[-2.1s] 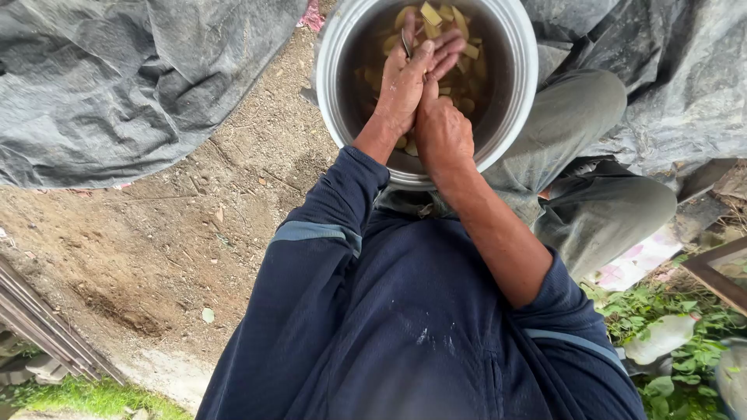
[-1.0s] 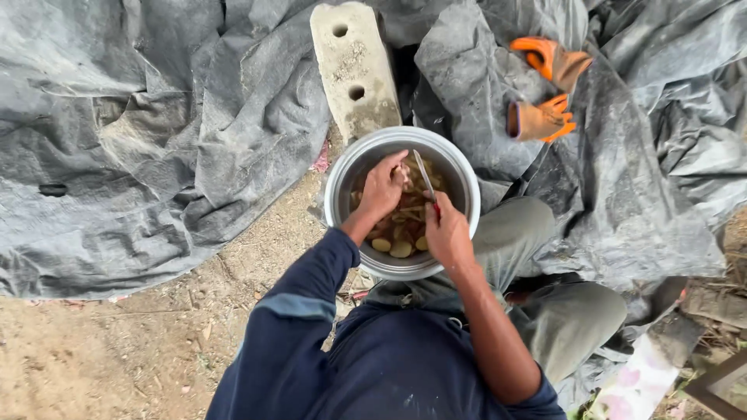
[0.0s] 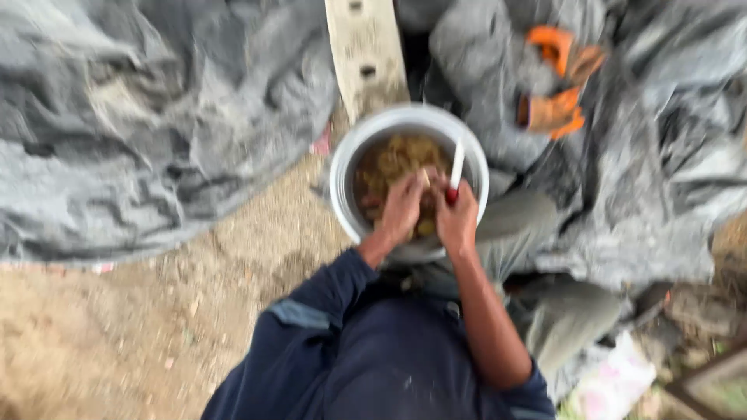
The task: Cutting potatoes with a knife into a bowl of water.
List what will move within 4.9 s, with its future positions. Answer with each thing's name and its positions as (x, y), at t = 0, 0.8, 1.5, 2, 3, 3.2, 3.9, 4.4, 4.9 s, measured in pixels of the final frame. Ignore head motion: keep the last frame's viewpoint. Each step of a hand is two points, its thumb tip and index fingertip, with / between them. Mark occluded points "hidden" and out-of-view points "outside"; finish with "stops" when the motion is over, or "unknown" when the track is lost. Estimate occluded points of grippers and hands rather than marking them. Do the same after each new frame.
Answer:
red-handled knife: (455, 174) (411, 167) hidden hidden (510, 193) (512, 193) (458, 195) (463, 200) (464, 204)
potato piece: (425, 180) (405, 163) (411, 162) (417, 157) hidden hidden hidden hidden hidden
potato piece: hidden hidden hidden hidden hidden (407, 183) (410, 191) (421, 207) (442, 223)
left hand: (421, 178)/(432, 175) (394, 151)/(411, 146) (404, 148)/(418, 150) (412, 156)/(423, 159) (392, 218)/(403, 172) (414, 190)/(411, 168) (416, 173)/(430, 181) (426, 200)/(426, 164) (439, 208)/(432, 180)
right hand: (440, 188)/(444, 186) (415, 192)/(422, 197) (414, 204)/(425, 176) (421, 203)/(434, 176) (494, 208)/(488, 211) (495, 209)/(489, 212) (458, 224)/(454, 219) (457, 222)/(455, 217) (441, 227)/(443, 225)

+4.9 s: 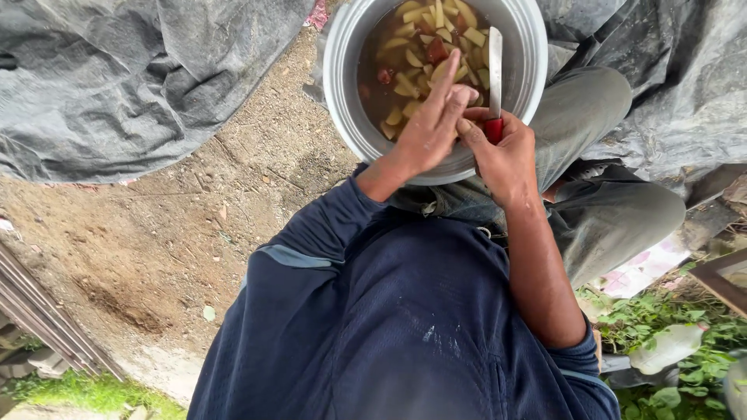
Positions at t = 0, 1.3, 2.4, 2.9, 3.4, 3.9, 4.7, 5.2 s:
red-handled knife: (495, 86) (439, 85) (427, 78) (430, 88) (433, 66) (432, 77) (447, 55) (425, 72)
potato piece: (462, 114) (428, 79) (420, 77) (425, 83) (414, 70) (424, 72) (424, 71) (419, 68)
left hand: (460, 94)/(452, 52) (419, 54)/(439, 57) (394, 49)/(429, 50) (413, 52)/(438, 52) (398, 44)/(427, 39) (408, 39)/(437, 38) (407, 44)/(422, 32) (384, 34)/(430, 23)
right hand: (461, 122)/(464, 117) (445, 114)/(449, 86) (431, 106)/(437, 104) (425, 118)/(437, 105) (439, 96)/(439, 86) (432, 101)/(440, 105) (445, 87)/(446, 93) (434, 101)/(443, 102)

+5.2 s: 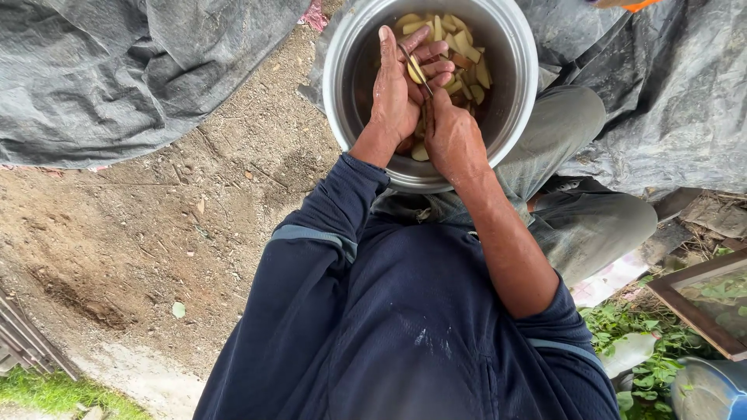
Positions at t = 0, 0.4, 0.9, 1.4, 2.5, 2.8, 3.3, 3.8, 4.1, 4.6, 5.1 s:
red-handled knife: (420, 75) (425, 78) (440, 58) (504, 72) (479, 64) (478, 55) (463, 71) (432, 75) (429, 76) (442, 53) (431, 73)
potato piece: hidden hidden hidden (450, 82) (435, 81) (435, 64) (430, 86) (422, 79) (422, 74) (426, 72) (424, 67)
left hand: (383, 34)/(427, 28) (402, 41)/(428, 30) (434, 48)/(426, 24) (445, 95)/(443, 76) (444, 78)/(435, 62) (446, 64)/(457, 69) (423, 72)/(434, 68) (407, 50)/(433, 59) (412, 44)/(430, 59) (416, 38)/(437, 42) (412, 32)/(431, 39)
right hand: (429, 104)/(436, 105) (427, 109)/(436, 104) (439, 88)/(435, 94) (497, 103)/(491, 115) (441, 90)/(440, 88) (444, 83)/(447, 83) (461, 109)/(465, 100) (441, 109)/(448, 112) (434, 118)/(443, 88) (444, 89)/(449, 94) (431, 100)/(439, 106)

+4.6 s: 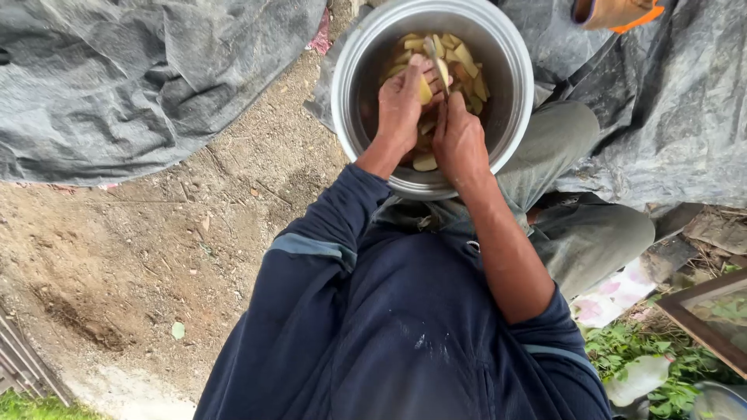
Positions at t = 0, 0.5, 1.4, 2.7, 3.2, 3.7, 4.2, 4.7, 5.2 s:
red-handled knife: (440, 72) (430, 90) (430, 86) (424, 89) (433, 74) (427, 84) (424, 89) (418, 80) (481, 67)
left hand: (415, 59)/(435, 63) (411, 53)/(429, 59) (413, 54)/(436, 57) (404, 59)/(431, 64) (399, 46)/(424, 47) (406, 46)/(433, 45) (398, 54)/(426, 57) (416, 58)/(428, 63) (424, 102)/(421, 93)
right hand: (442, 104)/(447, 110) (430, 115)/(437, 121) (430, 129)/(438, 110) (426, 126)/(438, 106) (437, 101)/(444, 106) (429, 112)/(436, 114) (425, 122)/(434, 108) (423, 105)/(426, 108) (481, 92)/(487, 103)

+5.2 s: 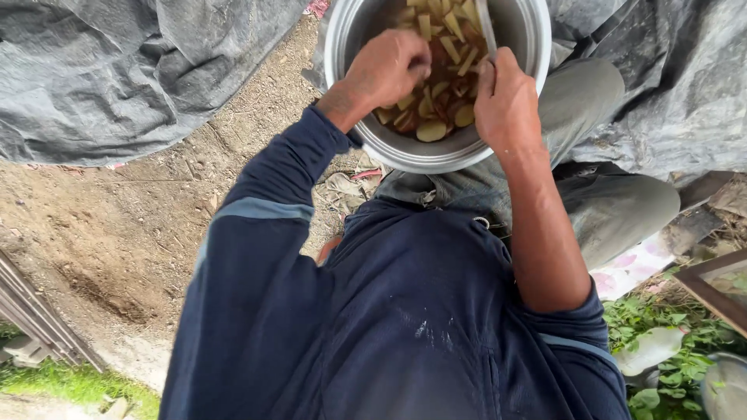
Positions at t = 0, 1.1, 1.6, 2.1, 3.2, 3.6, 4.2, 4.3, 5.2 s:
red-handled knife: (488, 30) (480, 35) (503, 31) (459, 37) (435, 51) (439, 56) (435, 47) (430, 44) (443, 49)
potato piece: hidden hidden (472, 55) (434, 53) (428, 43) (435, 41) (433, 43) (434, 46) (435, 38)
left hand: (427, 73)/(423, 62) (435, 101)/(432, 90) (461, 60)/(459, 70) (434, 54)/(448, 50) (414, 23)/(435, 24) (422, 21)/(444, 28) (418, 26)/(441, 24) (421, 27)/(442, 27) (419, 14)/(446, 16)
right hand: (488, 59)/(495, 71) (479, 63)/(479, 67) (477, 65)/(481, 61) (452, 71)/(454, 54) (436, 84)/(444, 69) (436, 93)/(455, 59) (439, 92)/(459, 55) (440, 92)/(460, 52) (439, 88)/(453, 66)

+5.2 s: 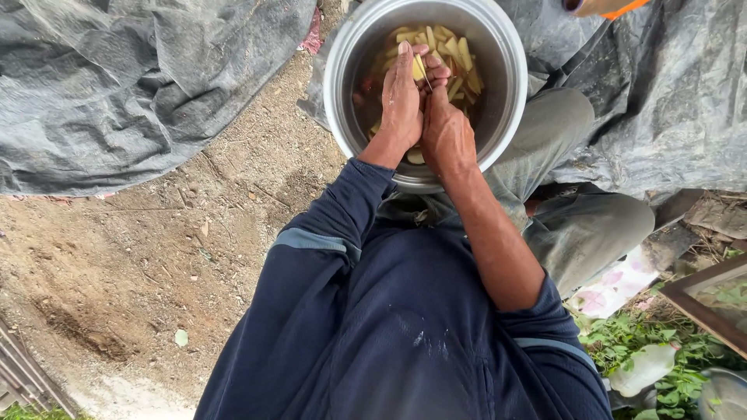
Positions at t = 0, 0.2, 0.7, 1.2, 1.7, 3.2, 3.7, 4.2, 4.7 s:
red-handled knife: (425, 78) (426, 81) (435, 74) (446, 66) (523, 59) (424, 62) (418, 68) (424, 64) (420, 72)
left hand: (402, 48)/(427, 50) (406, 49)/(428, 54) (405, 50)/(426, 61) (402, 50)/(429, 49) (440, 95)/(441, 82) (415, 44)/(431, 40) (415, 44)/(428, 46) (401, 40)/(421, 41) (405, 35)/(425, 39)
right hand: (423, 113)/(435, 94) (423, 118)/(440, 83) (417, 115)/(434, 94) (439, 92)/(431, 103) (510, 69)/(495, 85) (430, 89)/(433, 92) (422, 108)/(436, 90) (427, 91)/(432, 102) (424, 94)/(428, 98)

